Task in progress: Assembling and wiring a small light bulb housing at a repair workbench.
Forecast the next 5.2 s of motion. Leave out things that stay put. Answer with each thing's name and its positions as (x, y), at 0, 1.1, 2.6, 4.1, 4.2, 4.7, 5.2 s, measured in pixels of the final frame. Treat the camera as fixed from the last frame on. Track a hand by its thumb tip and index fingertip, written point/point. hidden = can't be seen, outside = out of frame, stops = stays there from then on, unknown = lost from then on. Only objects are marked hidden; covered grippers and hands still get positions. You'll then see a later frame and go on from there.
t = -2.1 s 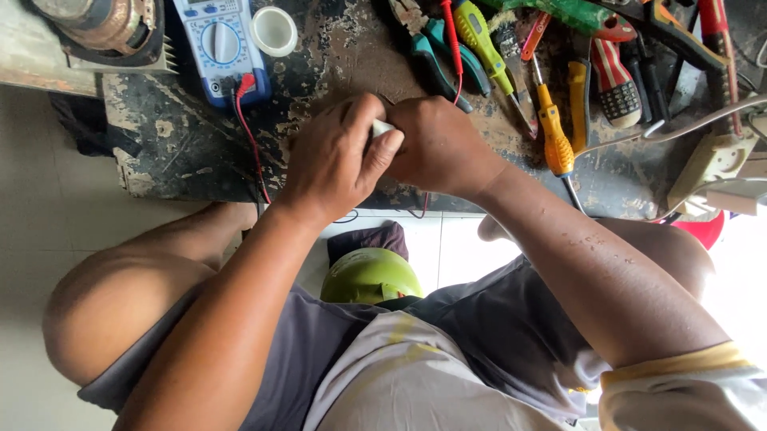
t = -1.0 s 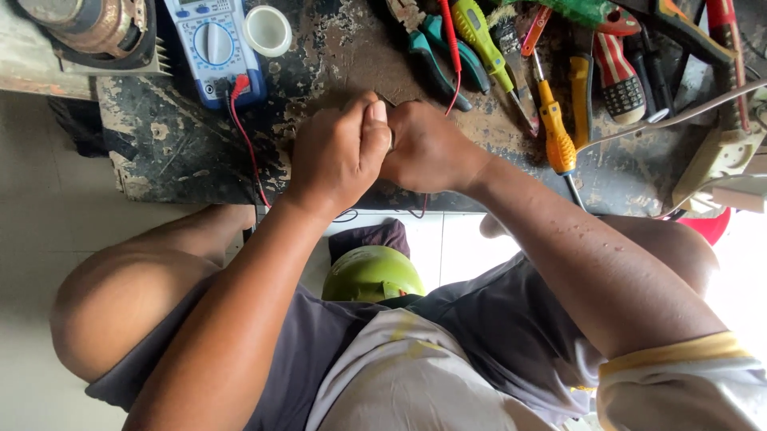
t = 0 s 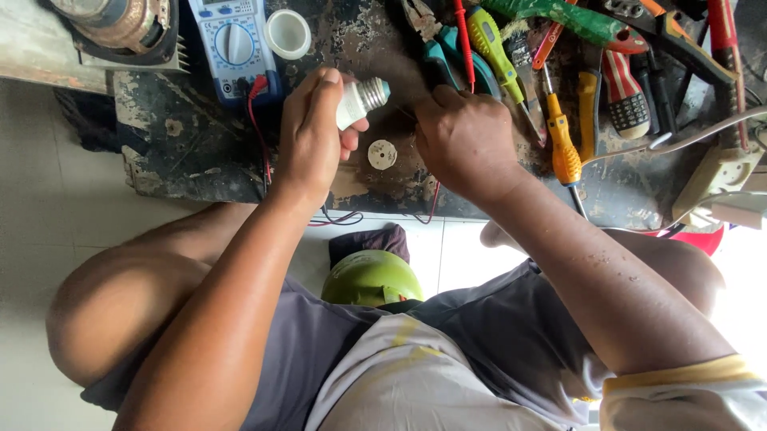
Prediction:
thin metal pick: (409, 114) (385, 117) (389, 116) (394, 116) (392, 117) (394, 114) (394, 108)
left hand: (332, 81)/(354, 96) (319, 71)/(348, 97) (352, 86)/(361, 105) (377, 124)/(366, 73) (384, 129)/(366, 73) (391, 127)/(367, 83) (362, 119)/(382, 82)
right hand: (423, 110)/(429, 119) (403, 126)/(395, 129) (385, 129)/(373, 109) (389, 130)/(380, 112) (391, 131)/(381, 111) (392, 128)/(382, 109) (400, 121)/(383, 96)

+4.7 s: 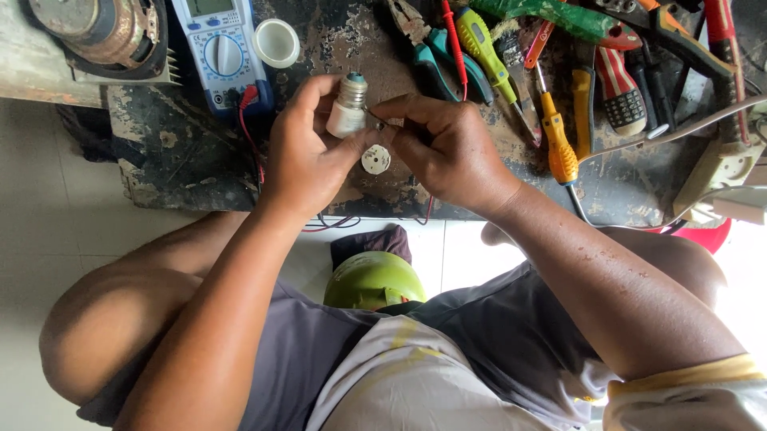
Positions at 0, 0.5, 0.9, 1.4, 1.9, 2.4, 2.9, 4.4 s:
left hand: (381, 132)/(356, 89) (351, 126)/(371, 87) (336, 113)/(359, 71) (344, 122)/(368, 75) (337, 115)/(366, 70) (328, 113)/(354, 81) (341, 103)/(351, 91) (347, 105)/(365, 77)

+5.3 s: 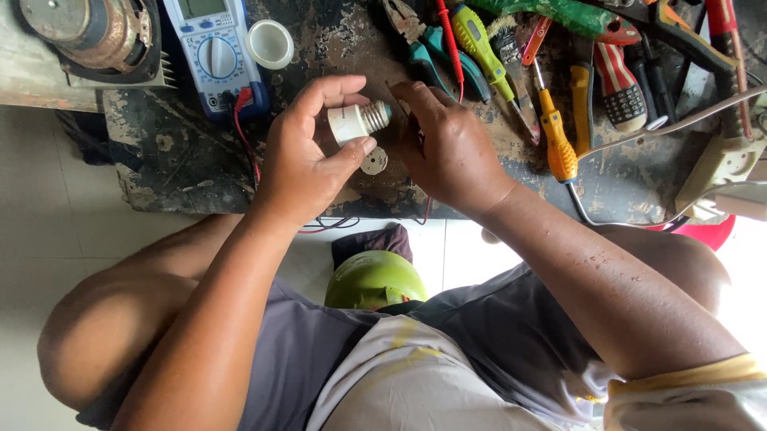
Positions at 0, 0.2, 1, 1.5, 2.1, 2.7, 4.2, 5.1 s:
white bulb housing with screw base: (357, 121) (359, 121) (368, 126) (391, 158) (393, 151) (396, 143) (394, 124) (366, 101)
left hand: (370, 142)/(362, 84) (369, 143)/(359, 110) (348, 107)/(350, 119) (395, 153)/(393, 131) (391, 109)/(387, 112) (447, 152)/(391, 122) (402, 146)/(401, 103) (355, 118)/(367, 76)
right hand: (387, 134)/(393, 92) (398, 125)/(393, 94) (371, 146)/(376, 113) (368, 191)/(386, 184) (371, 143)/(398, 150) (387, 144)/(408, 143) (376, 109)/(372, 85) (371, 126)/(392, 112)

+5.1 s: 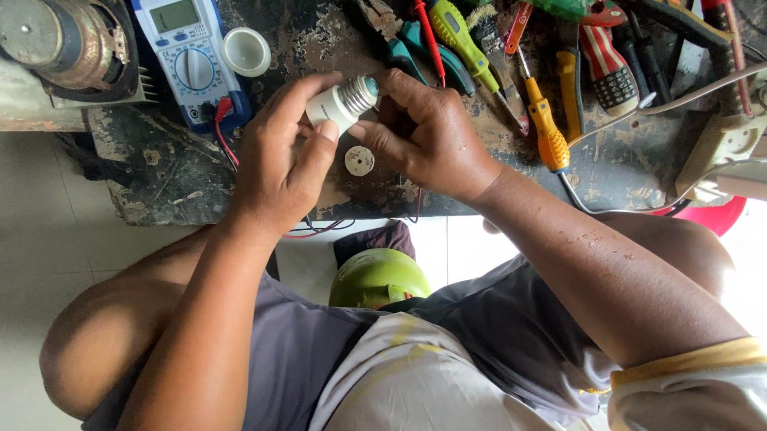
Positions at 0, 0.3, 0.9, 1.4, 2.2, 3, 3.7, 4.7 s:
white bulb housing with screw base: (342, 105) (341, 107) (339, 111) (340, 115) (317, 97) (316, 103) stops
left hand: (330, 125)/(341, 80) (324, 120)/(349, 84) (341, 124)/(347, 79) (332, 137)/(346, 88) (321, 111)/(319, 73) (330, 111)/(319, 87) (333, 117)/(322, 107) (304, 99)/(313, 57)
right hand: (351, 130)/(371, 115) (351, 132)/(364, 110) (347, 138)/(351, 109) (351, 134)/(349, 104) (390, 83)/(389, 57) (411, 99)/(410, 116) (435, 80)/(418, 82) (410, 122)/(408, 123)

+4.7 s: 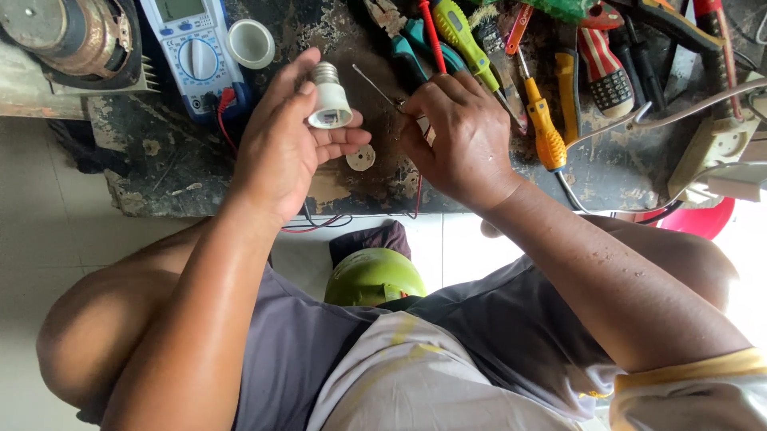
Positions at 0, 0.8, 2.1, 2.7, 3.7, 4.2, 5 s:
white bulb housing with screw base: (327, 98) (324, 92) (322, 101) (319, 109) (315, 120) (318, 106) (329, 113)
left hand: (310, 90)/(319, 50) (295, 68)/(316, 83) (300, 82)/(321, 61) (304, 89)/(326, 73) (307, 102)/(335, 85) (307, 89)/(325, 65) (351, 131)/(343, 78)
right hand: (413, 117)/(412, 117) (400, 126)/(408, 123) (402, 125)/(411, 126) (404, 126)/(413, 128) (400, 129)/(409, 129) (408, 124)/(414, 129) (395, 123)/(408, 125)

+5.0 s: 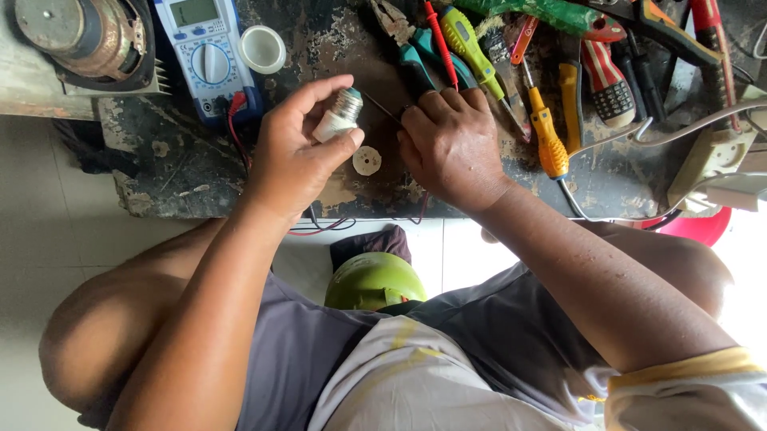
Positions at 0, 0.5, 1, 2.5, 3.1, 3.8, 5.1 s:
white bulb housing with screw base: (339, 117) (342, 115) (352, 117) (382, 118) (387, 106) (385, 119) (381, 110)
teal-handled pliers: (413, 44) (415, 45) (393, 28) (379, 77) (400, 61) (397, 55) (491, 2)
red multimeter probe: (442, 48) (421, 52) (418, 61) hidden hidden hidden (427, 101)
left hand: (360, 135)/(353, 83) (357, 127)/(350, 88) (367, 137)/(353, 82) (393, 132)/(380, 101) (400, 119)/(376, 46) (409, 126)/(404, 97) (385, 132)/(373, 99)
right hand: (403, 128)/(415, 130) (426, 102)/(450, 94) (433, 74)/(446, 73) (392, 128)/(378, 62) (400, 99)/(409, 85) (386, 90)/(431, 78) (472, 47)/(507, 17)

